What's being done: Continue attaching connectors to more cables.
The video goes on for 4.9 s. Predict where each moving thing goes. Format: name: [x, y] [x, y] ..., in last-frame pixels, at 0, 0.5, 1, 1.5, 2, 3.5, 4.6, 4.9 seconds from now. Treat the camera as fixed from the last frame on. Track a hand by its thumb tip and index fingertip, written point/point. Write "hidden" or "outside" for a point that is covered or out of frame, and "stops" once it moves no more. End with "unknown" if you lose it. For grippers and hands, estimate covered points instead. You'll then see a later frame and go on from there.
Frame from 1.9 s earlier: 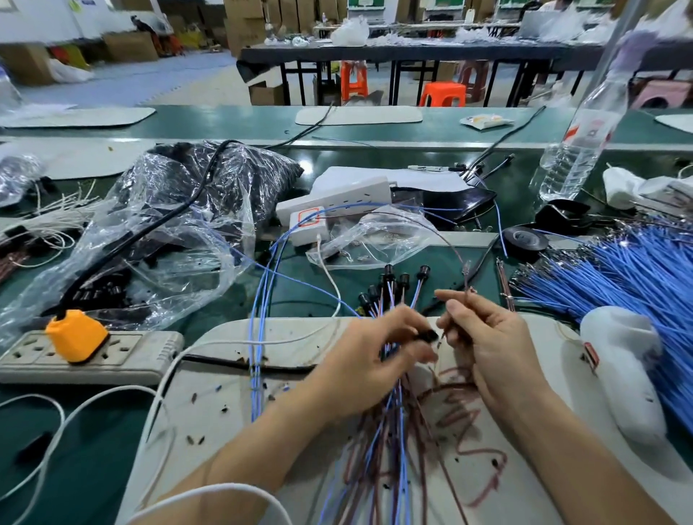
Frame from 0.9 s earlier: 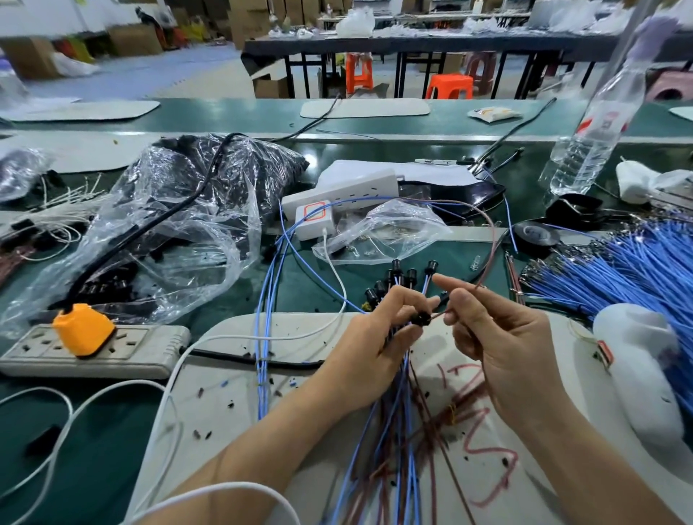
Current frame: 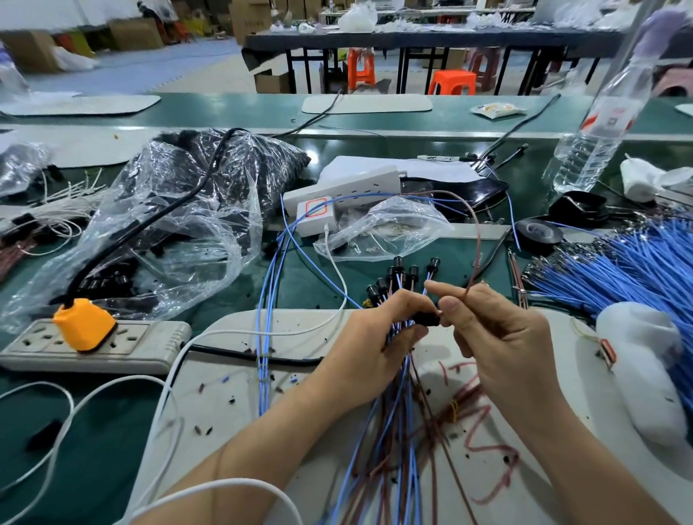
black socket connector with blue lead: [427, 318] [426, 316] [427, 318] [423, 315] [420, 311] [297, 247] [431, 310] [434, 313]
brown wire: [478, 240] [470, 240] [501, 243] [491, 262] [510, 279] [362, 376] [426, 414] [426, 418]
left hand: [417, 320]/[427, 306] [419, 319]/[431, 303] [422, 321]/[431, 309] [421, 318]/[430, 301] [417, 317]/[429, 306] [302, 247]/[308, 234] [432, 317]/[438, 290] [432, 319]/[435, 299]
right hand: [441, 301]/[429, 276] [438, 305]/[422, 281] [472, 284]/[450, 259] [436, 311]/[417, 290] [496, 271]/[451, 258] [456, 485]/[443, 467] [419, 329]/[430, 327] [416, 329]/[423, 326]

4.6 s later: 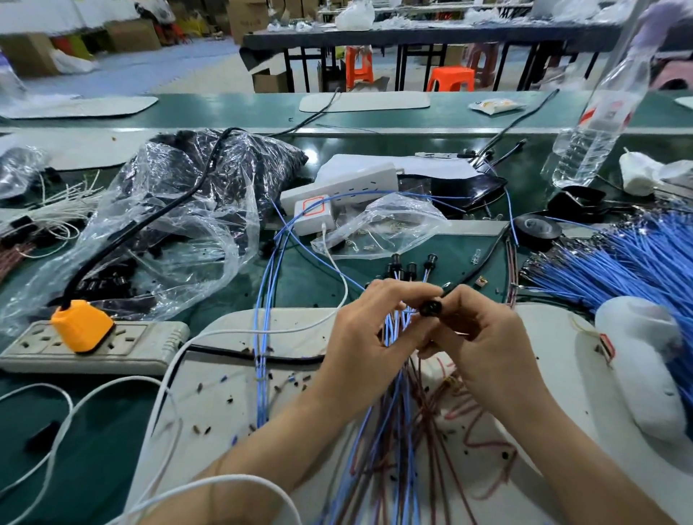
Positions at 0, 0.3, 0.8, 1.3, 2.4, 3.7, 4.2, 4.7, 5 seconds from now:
black socket connector with blue lead: [430, 307] [432, 310] [431, 310] [434, 310] [437, 312] [334, 253] [415, 293] [418, 299] [419, 302]
left hand: [431, 314]/[437, 287] [431, 316]/[433, 296] [432, 316]/[434, 298] [434, 317]/[434, 299] [440, 318]/[448, 298] [344, 258]/[344, 249] [416, 305]/[428, 280] [419, 308]/[430, 278] [421, 311]/[430, 284]
right hand: [418, 327]/[429, 324] [415, 327]/[421, 324] [416, 327]/[417, 319] [415, 325]/[420, 319] [423, 321]/[425, 314] [362, 245]/[368, 241] [431, 290]/[430, 273] [439, 284]/[434, 277] [431, 293]/[428, 288]

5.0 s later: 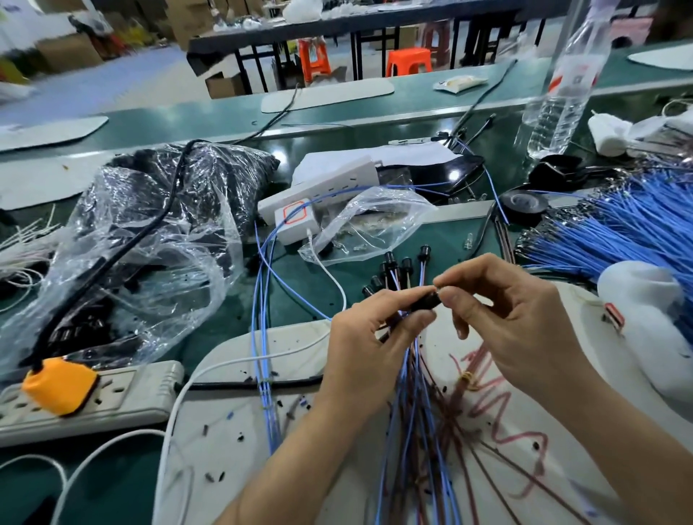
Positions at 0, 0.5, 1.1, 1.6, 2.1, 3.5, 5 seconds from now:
black socket connector with blue lead: [426, 302] [430, 312] [432, 322] [434, 328] [431, 311] [438, 323] [447, 330]
brown wire: hidden hidden [414, 455] [413, 462] hidden [418, 468] [425, 476]
small clear bulb: [441, 293] [442, 305] [442, 316] [445, 321] [458, 291] [450, 319] [459, 331]
left hand: [429, 311]/[434, 282] [432, 319]/[442, 303] [436, 332]/[445, 316] [438, 337]/[443, 329] [435, 319]/[439, 310] [438, 324]/[441, 313] [447, 339]/[448, 334]
right hand: [439, 293]/[435, 288] [448, 310]/[441, 308] [448, 323]/[447, 320] [448, 326]/[446, 325] [460, 294]/[455, 291] [448, 323]/[456, 322] [462, 339]/[463, 333]

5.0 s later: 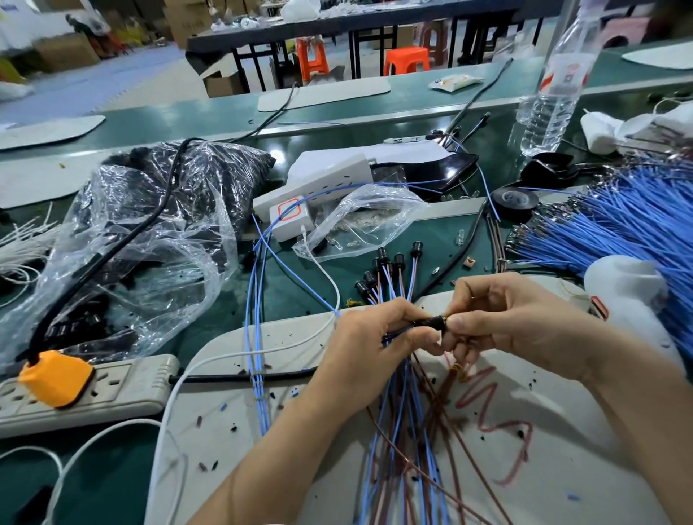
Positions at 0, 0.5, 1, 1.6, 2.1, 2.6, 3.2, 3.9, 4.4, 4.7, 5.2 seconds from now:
black socket connector with blue lead: [434, 323] [435, 322] [425, 307] [410, 291] [415, 295] [421, 304] [409, 296] [415, 299] [423, 309] [425, 313] [430, 311]
brown wire: [412, 463] [411, 466] [420, 481] hidden hidden hidden hidden hidden [393, 461] stops
small clear bulb: [446, 323] [441, 311] [436, 300] [435, 281] [429, 290] [436, 300] [435, 297] [429, 296] [435, 304] [438, 305] [442, 309]
left hand: [434, 331]/[435, 326] [436, 328]/[434, 323] [423, 305]/[424, 303] [406, 294]/[419, 280] [411, 297]/[425, 281] [412, 305]/[420, 289] [405, 302]/[414, 287] [406, 301]/[421, 292] [422, 312]/[428, 303] [428, 316]/[428, 310] [431, 316]/[427, 310]
right hand: [448, 331]/[450, 325] [446, 326]/[451, 324] [439, 297]/[458, 302] [443, 286]/[445, 273] [432, 291]/[433, 285] [440, 304]/[435, 299] [437, 315]/[439, 304] [432, 297]/[432, 290] [434, 306]/[432, 305] [434, 309]/[435, 312] [443, 311]/[447, 317]

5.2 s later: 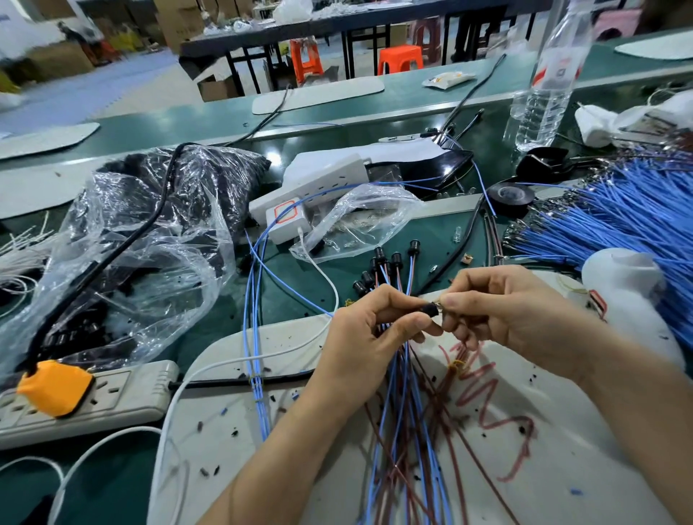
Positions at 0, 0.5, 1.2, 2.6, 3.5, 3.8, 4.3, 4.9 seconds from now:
black socket connector with blue lead: [429, 310] [428, 313] [427, 313] [407, 292] [413, 303] [414, 304] [427, 316] [433, 302]
small clear bulb: [441, 307] [438, 311] [437, 310] [431, 283] [425, 297] [429, 297] [435, 295] [443, 294]
left hand: [430, 315]/[426, 309] [430, 317]/[430, 316] [427, 317]/[433, 311] [399, 300]/[415, 280] [406, 309]/[416, 289] [411, 311]/[419, 290] [427, 326]/[429, 312] [441, 310]/[437, 293]
right hand: [442, 310]/[446, 315] [437, 312]/[444, 312] [431, 309]/[442, 314] [446, 293]/[436, 279] [425, 296]/[429, 295] [426, 299]/[430, 304] [435, 313]/[436, 322] [439, 290]/[444, 306]

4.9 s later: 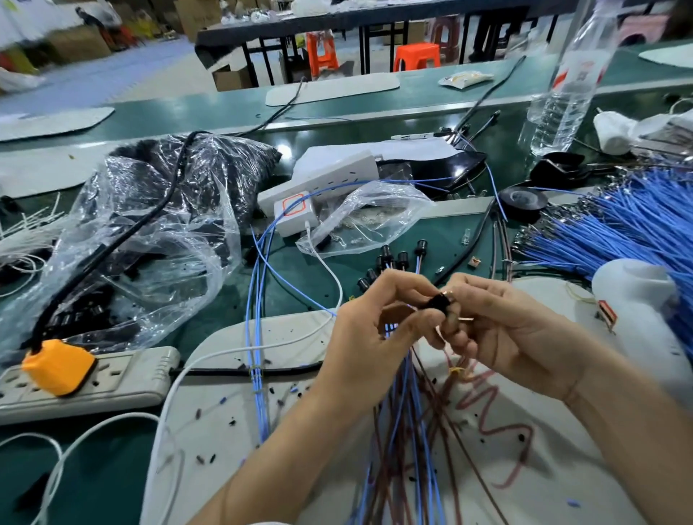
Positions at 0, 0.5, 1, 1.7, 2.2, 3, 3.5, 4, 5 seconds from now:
black socket connector with blue lead: [439, 303] [431, 309] [426, 304] [407, 311] [419, 312] [419, 309] [416, 304] [420, 299] [390, 260]
small clear bulb: [449, 296] [441, 298] [433, 300] hidden hidden [429, 306] hidden hidden hidden
left hand: [446, 311]/[442, 294] [433, 306]/[435, 296] [422, 305]/[435, 295] [421, 310]/[421, 299] [431, 316]/[428, 296] [426, 311]/[423, 301] [421, 301]/[423, 299] [414, 297]/[432, 280] [265, 315]/[258, 302]
right hand: [445, 292]/[449, 308] [453, 304]/[406, 312] [432, 292]/[408, 315] [423, 294]/[426, 323] [428, 284]/[426, 337] [432, 285]/[437, 326] [423, 287]/[423, 330] [426, 285]/[424, 316] [410, 245]/[408, 239]

